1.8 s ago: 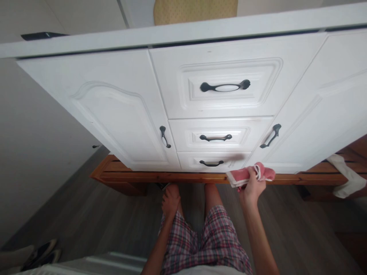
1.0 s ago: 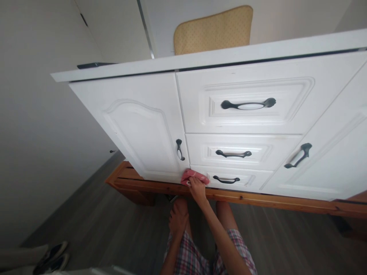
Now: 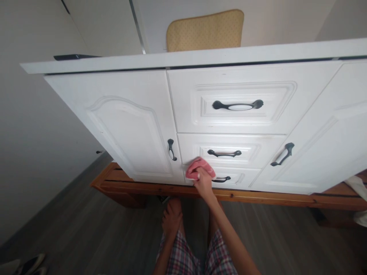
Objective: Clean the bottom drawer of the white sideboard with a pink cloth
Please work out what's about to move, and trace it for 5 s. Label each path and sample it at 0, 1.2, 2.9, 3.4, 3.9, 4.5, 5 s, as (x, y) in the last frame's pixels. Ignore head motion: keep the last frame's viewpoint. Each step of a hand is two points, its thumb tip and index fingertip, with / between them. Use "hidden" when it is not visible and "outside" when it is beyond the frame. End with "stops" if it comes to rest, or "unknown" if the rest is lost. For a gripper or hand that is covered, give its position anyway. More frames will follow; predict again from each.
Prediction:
pink cloth: (200, 168) (287, 271) (244, 142) (201, 189) (197, 149) (200, 153) (196, 150)
white drawer with black handle: (225, 151) (225, 151) (244, 215) (240, 218) (241, 218) (241, 215) (240, 214)
left hand: (179, 212)/(169, 205) (207, 176)/(211, 166) (249, 239)/(254, 235) (256, 251)/(251, 239) (258, 250)/(248, 236) (255, 239)/(246, 235) (252, 238)/(246, 234)
right hand: (195, 177)/(192, 173) (288, 268)/(293, 268) (305, 135)/(310, 145) (213, 194)/(213, 196) (197, 162)/(193, 154) (209, 164)/(196, 152) (201, 159)/(194, 147)

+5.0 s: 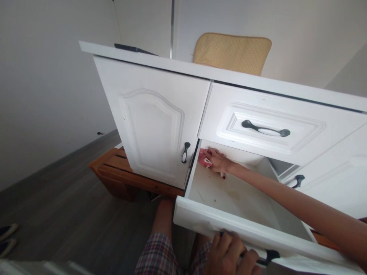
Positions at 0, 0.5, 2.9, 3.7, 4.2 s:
pink cloth: (205, 158) (204, 158) (222, 199) (220, 162) (242, 168)
left hand: (260, 261)/(252, 255) (259, 266)/(255, 257) stops
right hand: (208, 168)/(203, 155) (207, 166)/(201, 156) (235, 215)/(215, 197) (228, 168)/(218, 161) (238, 171)/(237, 168)

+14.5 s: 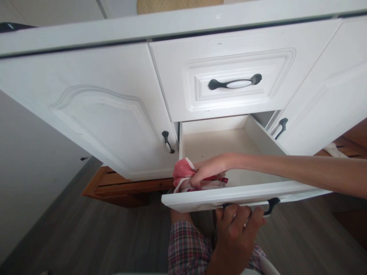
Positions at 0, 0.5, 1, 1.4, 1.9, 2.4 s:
pink cloth: hidden (194, 179) (200, 181) (199, 181) (193, 144) (191, 145)
left hand: (262, 216)/(261, 210) (264, 216)/(261, 211) (264, 213)/(259, 209) (264, 208)/(256, 209) (260, 206)/(255, 209) (264, 211)/(258, 209)

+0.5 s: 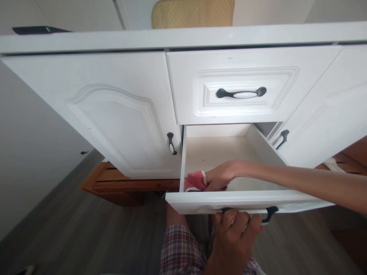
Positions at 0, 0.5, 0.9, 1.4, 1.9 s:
pink cloth: (196, 181) (200, 183) (200, 183) (196, 147) (193, 147)
left hand: (262, 223)/(260, 217) (263, 220)/(257, 216) (263, 215)/(255, 215) (258, 212)/(254, 215) (262, 218)/(257, 215)
right hand: (201, 206)/(209, 199) (211, 197)/(213, 192) (199, 192)/(202, 190) (197, 152)/(196, 152) (201, 152)/(192, 150)

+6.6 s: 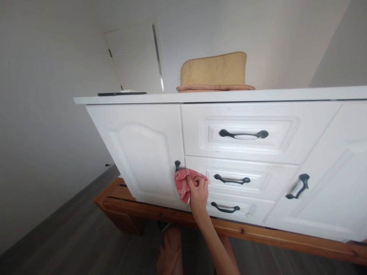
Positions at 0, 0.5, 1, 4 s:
pink cloth: (186, 183) (249, 194) (248, 167) hidden
right hand: (193, 184)/(187, 176) (247, 195)/(248, 187) (244, 173)/(248, 162) unknown

